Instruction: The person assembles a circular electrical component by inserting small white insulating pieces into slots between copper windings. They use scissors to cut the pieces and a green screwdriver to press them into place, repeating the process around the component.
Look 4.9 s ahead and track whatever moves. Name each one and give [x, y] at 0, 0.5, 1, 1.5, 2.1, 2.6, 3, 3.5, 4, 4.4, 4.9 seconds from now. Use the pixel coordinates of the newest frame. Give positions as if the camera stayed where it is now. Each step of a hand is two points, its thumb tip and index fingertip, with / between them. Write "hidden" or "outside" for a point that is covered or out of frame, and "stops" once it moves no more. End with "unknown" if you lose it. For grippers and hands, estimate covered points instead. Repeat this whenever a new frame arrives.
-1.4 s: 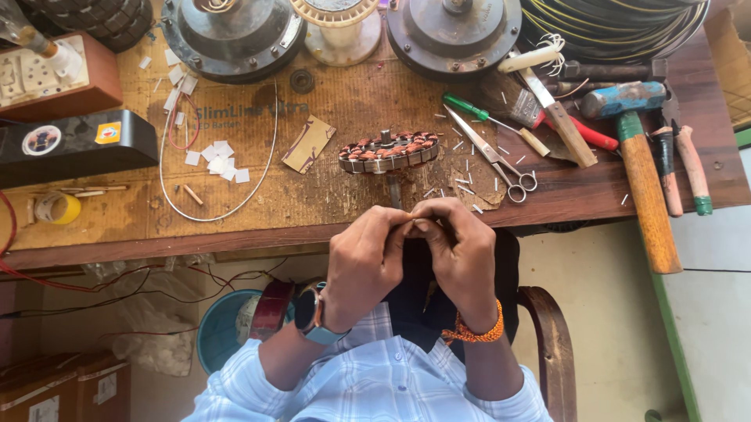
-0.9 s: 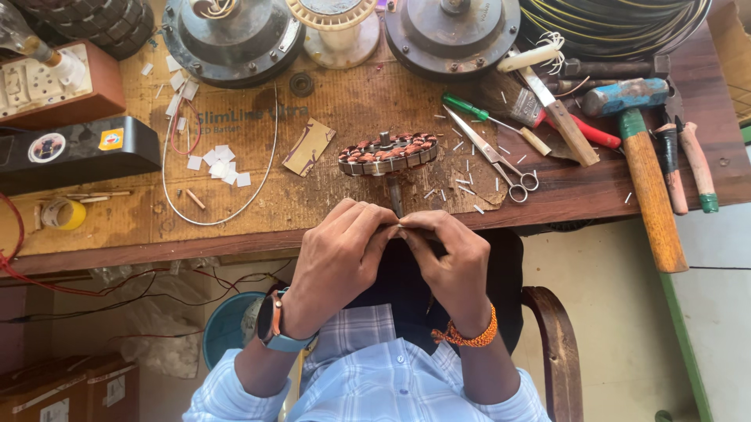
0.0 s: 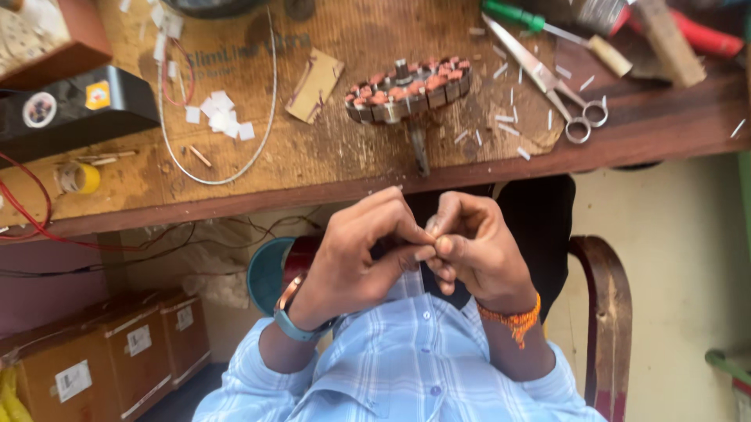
copper-wound stator with metal shaft: [408, 94] [408, 94] [416, 106] [410, 98] [418, 92] [424, 90] [425, 95] [433, 103] [437, 109] [437, 119] [437, 123]
small white insulating piece: [431, 233] [486, 190] [475, 113] [435, 115] [442, 114] [472, 75] [446, 83] [463, 93] [455, 107] [449, 122] [441, 131]
left hand: [426, 254]/[419, 241] [413, 147]/[415, 110] [421, 125]/[414, 35] [425, 113]/[418, 50] [426, 101]/[439, 43] [430, 95]/[437, 41] [437, 101]/[443, 50] [452, 113]/[455, 67] [451, 128]/[466, 76] [438, 132]/[452, 82] [438, 140]/[457, 90]
right hand: [446, 241]/[444, 237] [497, 197]/[494, 187] [485, 109]/[497, 103] [439, 110]/[445, 109] [443, 112]/[459, 106] [477, 74]/[490, 70] [460, 80]/[458, 73] [475, 90]/[478, 77] [467, 113]/[473, 103] [464, 122]/[464, 112] [461, 129]/[457, 127]

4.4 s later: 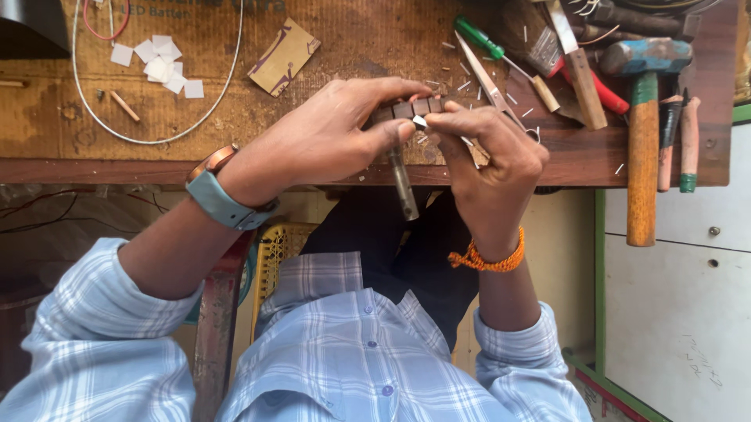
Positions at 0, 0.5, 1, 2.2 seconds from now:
copper-wound stator with metal shaft: [405, 117] [404, 121] [419, 118] [422, 172]
left hand: [407, 129]/[422, 86] [405, 136]/[428, 94] [420, 130]/[427, 90] [428, 114]/[436, 94]
right hand: [432, 124]/[435, 114] [431, 129]/[429, 126] [440, 127]/[430, 119] [470, 105]/[463, 100]

